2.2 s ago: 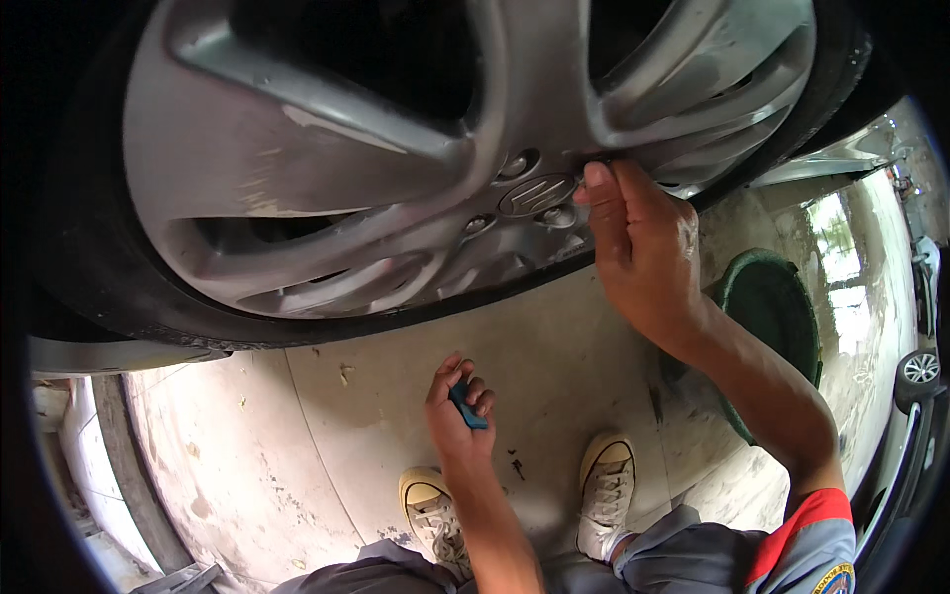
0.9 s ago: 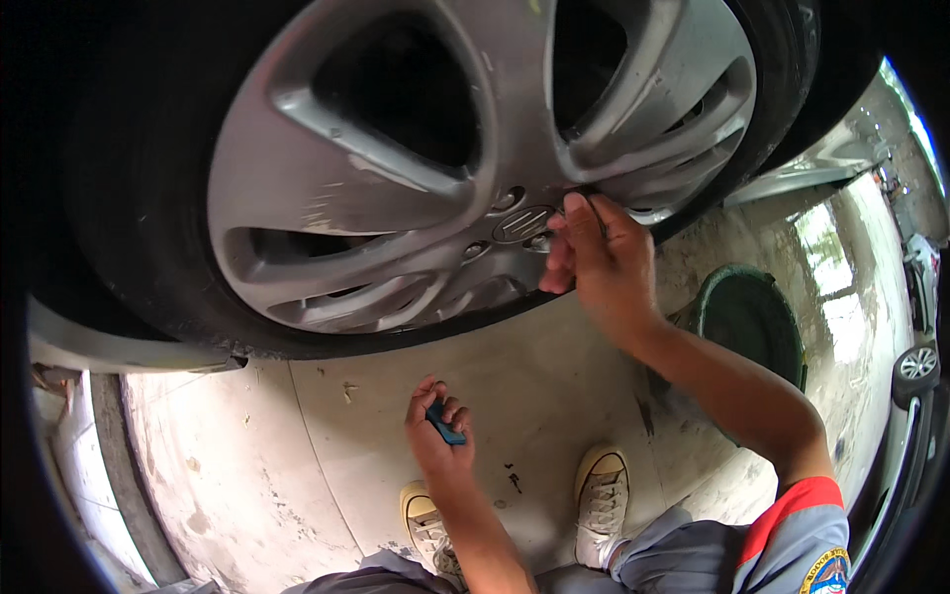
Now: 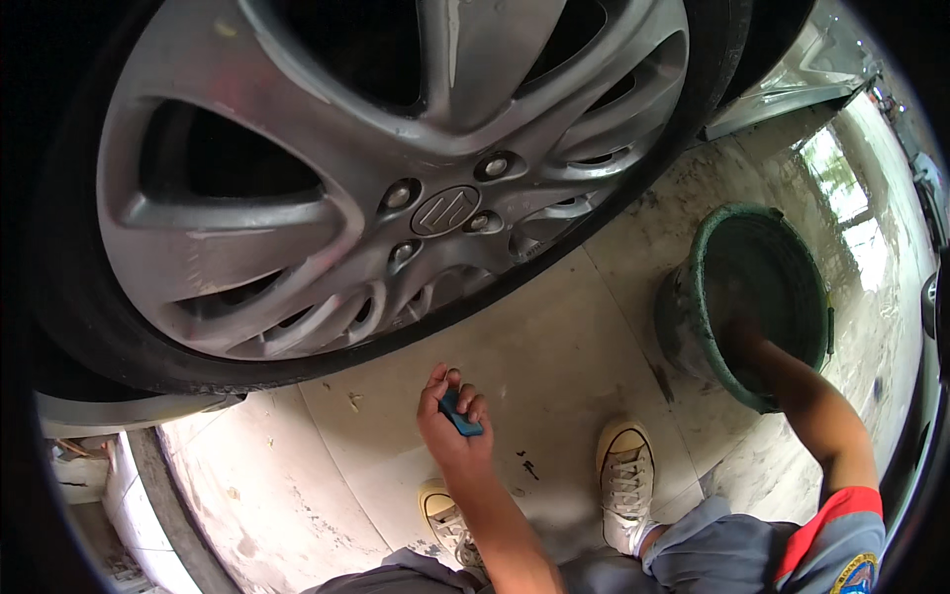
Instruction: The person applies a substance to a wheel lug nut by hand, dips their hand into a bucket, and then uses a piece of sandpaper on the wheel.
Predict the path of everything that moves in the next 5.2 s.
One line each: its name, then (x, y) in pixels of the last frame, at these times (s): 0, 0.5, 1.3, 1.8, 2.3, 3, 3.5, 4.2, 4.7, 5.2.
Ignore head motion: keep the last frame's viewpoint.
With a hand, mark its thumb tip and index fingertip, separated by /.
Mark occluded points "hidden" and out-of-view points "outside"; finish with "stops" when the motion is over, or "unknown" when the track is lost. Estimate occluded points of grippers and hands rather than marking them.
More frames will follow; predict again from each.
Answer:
small blue soap-like block: (459, 416) (464, 413) (482, 406) (462, 412) (497, 406) (480, 412) stops
folded dark sandpaper: (556, 206) (570, 227) (550, 207) (548, 197) (530, 185) (543, 184) (527, 185) (534, 180) stops
left hand: (442, 381)/(441, 368) (447, 380)/(446, 367) (467, 373)/(467, 359) (443, 382)/(443, 368) (482, 373)/(483, 361) (462, 379)/(461, 364) (452, 379)/(451, 363) (455, 381)/(454, 368) (451, 382)/(451, 368) (460, 379)/(458, 364)
right hand: (725, 317)/(728, 308) (595, 236)/(608, 235) (536, 183)/(556, 212) (533, 191)/(549, 198) (525, 198)/(541, 233) (535, 182)/(554, 218) (522, 196)/(542, 229) (519, 177)/(532, 210) (521, 184)/(536, 198) (530, 166)/(532, 198)

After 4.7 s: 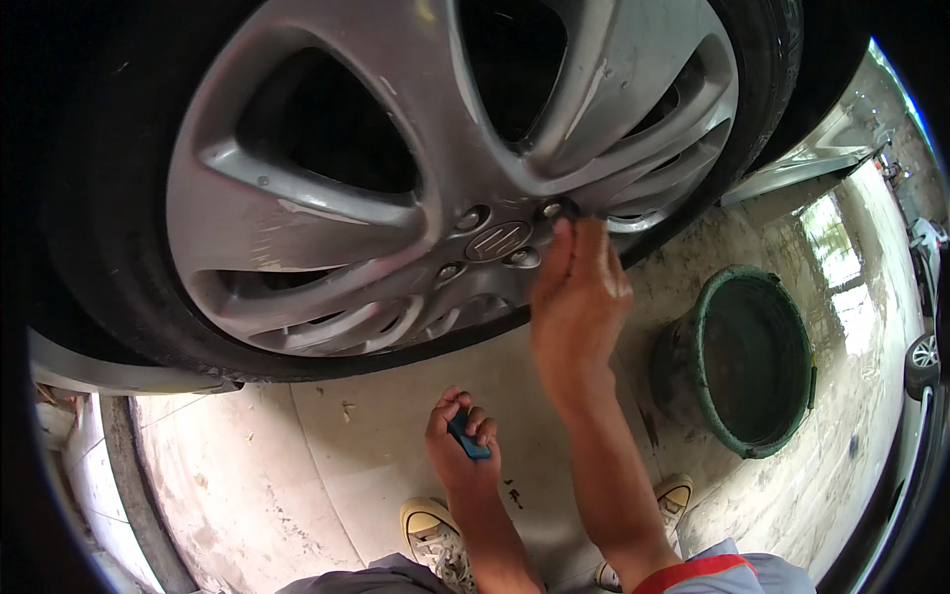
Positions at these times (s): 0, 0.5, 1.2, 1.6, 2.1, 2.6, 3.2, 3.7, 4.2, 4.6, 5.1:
small blue soap-like block: (468, 437) (474, 437) (471, 440) (458, 441) (443, 443) (491, 440) (453, 452) (417, 457) (423, 453) (428, 452) (445, 448)
folded dark sandpaper: (572, 218) (573, 224) (535, 225) (537, 228) (563, 234) (631, 245) (693, 259) (502, 228) (497, 217) (492, 216) (485, 215)
left hand: (452, 405)/(454, 391) (462, 403)/(461, 388) (458, 405)/(457, 391) (445, 408)/(445, 394) (429, 411)/(426, 400) (477, 405)/(476, 394) (435, 422)/(434, 408) (396, 430)/(395, 417) (404, 424)/(400, 412) (408, 425)/(407, 415) (428, 418)/(427, 408)
right hand: (564, 228)/(574, 243) (575, 213)/(569, 241) (546, 225)/(536, 253) (545, 228)/(545, 248) (577, 229)/(562, 249) (752, 315)/(754, 310) (697, 264)/(699, 259) (496, 248)/(515, 253) (510, 251)/(522, 249) (504, 241)/(523, 259) (490, 233)/(515, 255)

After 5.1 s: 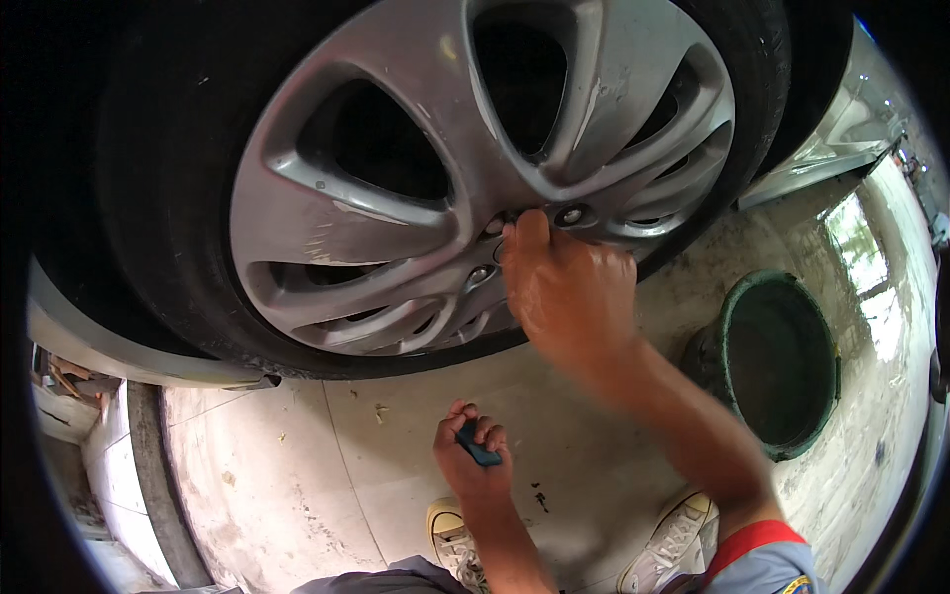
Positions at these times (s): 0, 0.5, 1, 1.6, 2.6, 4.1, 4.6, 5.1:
small blue soap-like block: (475, 445) (508, 440) (494, 441) (475, 446) (481, 446) (479, 445) (471, 447) (472, 447)
folded dark sandpaper: (512, 220) (516, 243) (488, 243) (529, 226) (509, 238) (514, 217) (492, 227) (487, 233)
left hand: (460, 416)/(459, 406) (493, 410)/(493, 398) (479, 412)/(480, 400) (458, 417)/(458, 405) (463, 419)/(463, 406) (464, 417)/(463, 406) (457, 421)/(454, 408) (457, 421)/(455, 409)
right hand: (517, 236)/(540, 256) (506, 245)/(497, 276) (497, 244)/(497, 279) (520, 235)/(543, 262) (499, 243)/(514, 276) (499, 219)/(485, 250) (497, 251)/(517, 260) (505, 275)/(515, 264)

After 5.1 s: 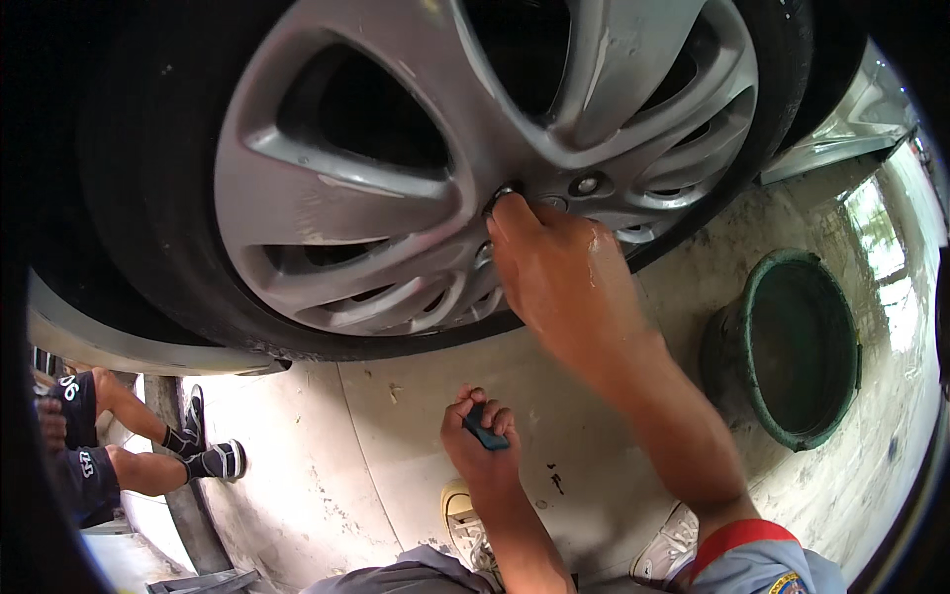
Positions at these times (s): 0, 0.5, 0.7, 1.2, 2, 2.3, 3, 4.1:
small blue soap-like block: (482, 431) (480, 431) (484, 430) (485, 428) (489, 425) (505, 421) (488, 429) (500, 424)
folded dark sandpaper: (491, 206) (487, 205) (488, 211) (503, 235) (514, 207) (467, 217) (511, 210) (538, 223)
left hand: (467, 403)/(465, 391) (465, 403)/(462, 391) (471, 402)/(468, 390) (469, 401)/(469, 388) (476, 397)/(475, 385) (494, 392)/(496, 382) (471, 401)/(470, 389) (485, 395)/(484, 383)
right hand: (512, 250)/(522, 238) (515, 252)/(521, 239) (506, 257)/(517, 249) (508, 208)/(484, 251) (503, 216)/(494, 257) (469, 223)/(459, 256) (501, 218)/(498, 248) (515, 204)/(525, 239)

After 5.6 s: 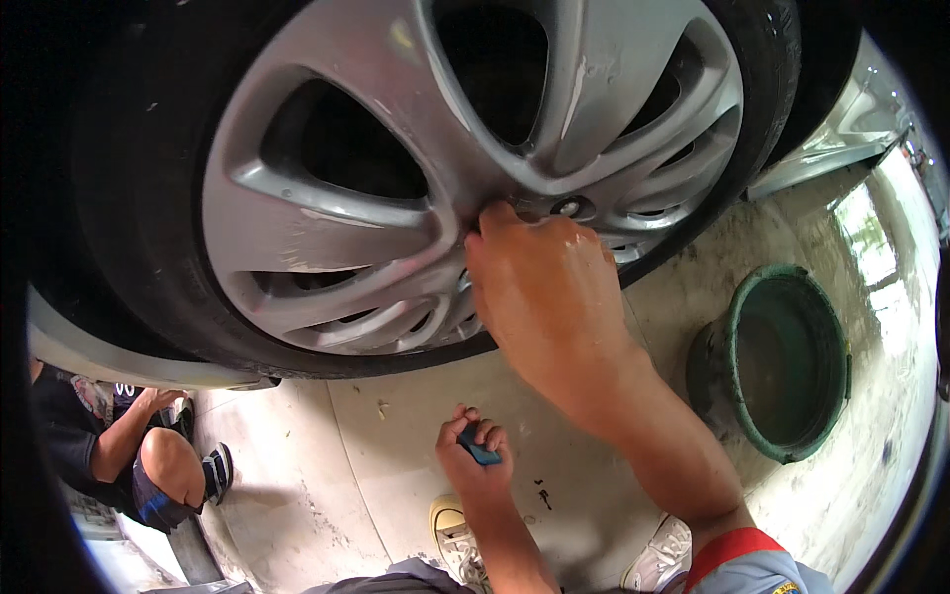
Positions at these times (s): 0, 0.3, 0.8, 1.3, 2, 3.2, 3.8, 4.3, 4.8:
small blue soap-like block: (477, 445) (472, 446) (469, 445) (462, 448) (460, 450) (457, 451) (497, 447) (489, 429) (477, 440)
folded dark sandpaper: hidden (497, 248) (496, 238) (520, 240) (508, 233) (630, 243) (490, 393) (647, 326) (750, 270)
left hand: (461, 418)/(460, 408) (457, 418)/(455, 407) (454, 417)/(454, 408) (446, 420)/(445, 409) (446, 421)/(444, 410) (442, 423)/(440, 412) (454, 393)/(478, 369) (450, 387)/(474, 373) (441, 397)/(459, 386)
right hand: (478, 257)/(511, 248) (535, 227)/(478, 274) (510, 234)/(494, 232) (511, 231)/(518, 263) (530, 233)/(498, 245) (610, 269)/(611, 261) (499, 396)/(515, 390) (789, 361)/(791, 349) (748, 287)/(754, 277)

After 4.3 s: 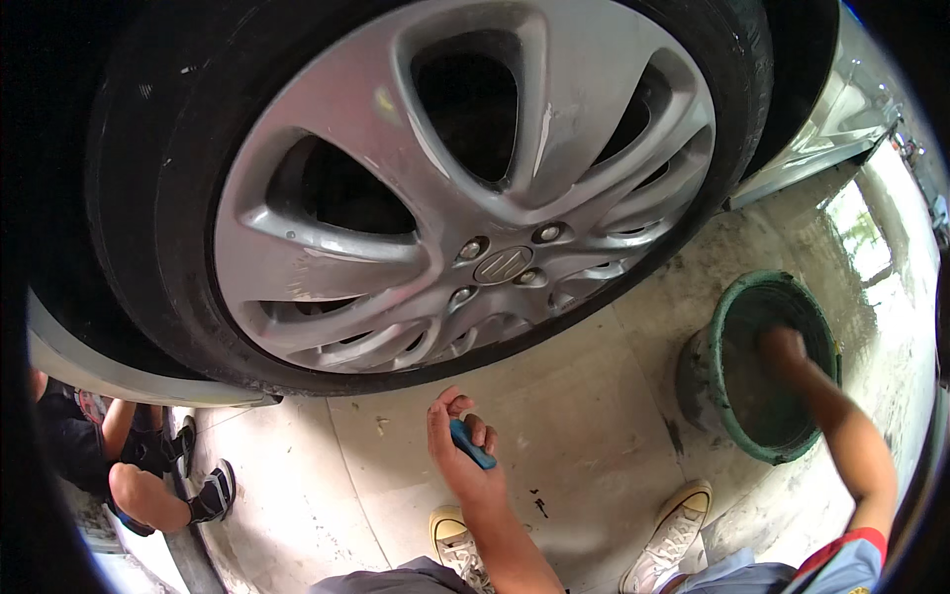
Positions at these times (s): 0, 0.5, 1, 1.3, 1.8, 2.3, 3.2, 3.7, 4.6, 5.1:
small blue soap-like block: (471, 445) (460, 457) (445, 464) (456, 461) (462, 457) (460, 456) (457, 456) (457, 456) (460, 455) (450, 460)
folded dark sandpaper: (615, 340) (717, 279) (504, 264) (495, 269) (479, 289) (480, 262) (489, 271) (501, 270) (481, 270) (488, 254)
left hand: (431, 407)/(453, 393) (423, 417)/(440, 407) (405, 428)/(425, 414) (418, 422)/(436, 412) (427, 419)/(444, 408) (429, 418)/(443, 408) (424, 420)/(440, 412) (426, 420)/(440, 413) (429, 419)/(442, 412) (417, 425)/(431, 416)
right hand: (766, 362)/(768, 351) (715, 296)/(721, 285) (496, 267)/(511, 280) (479, 264)/(493, 293) (474, 264)/(473, 283) (472, 268)/(490, 291) (463, 270)/(458, 297) (477, 269)/(494, 293) (456, 266)/(454, 302) (494, 246)/(495, 280)

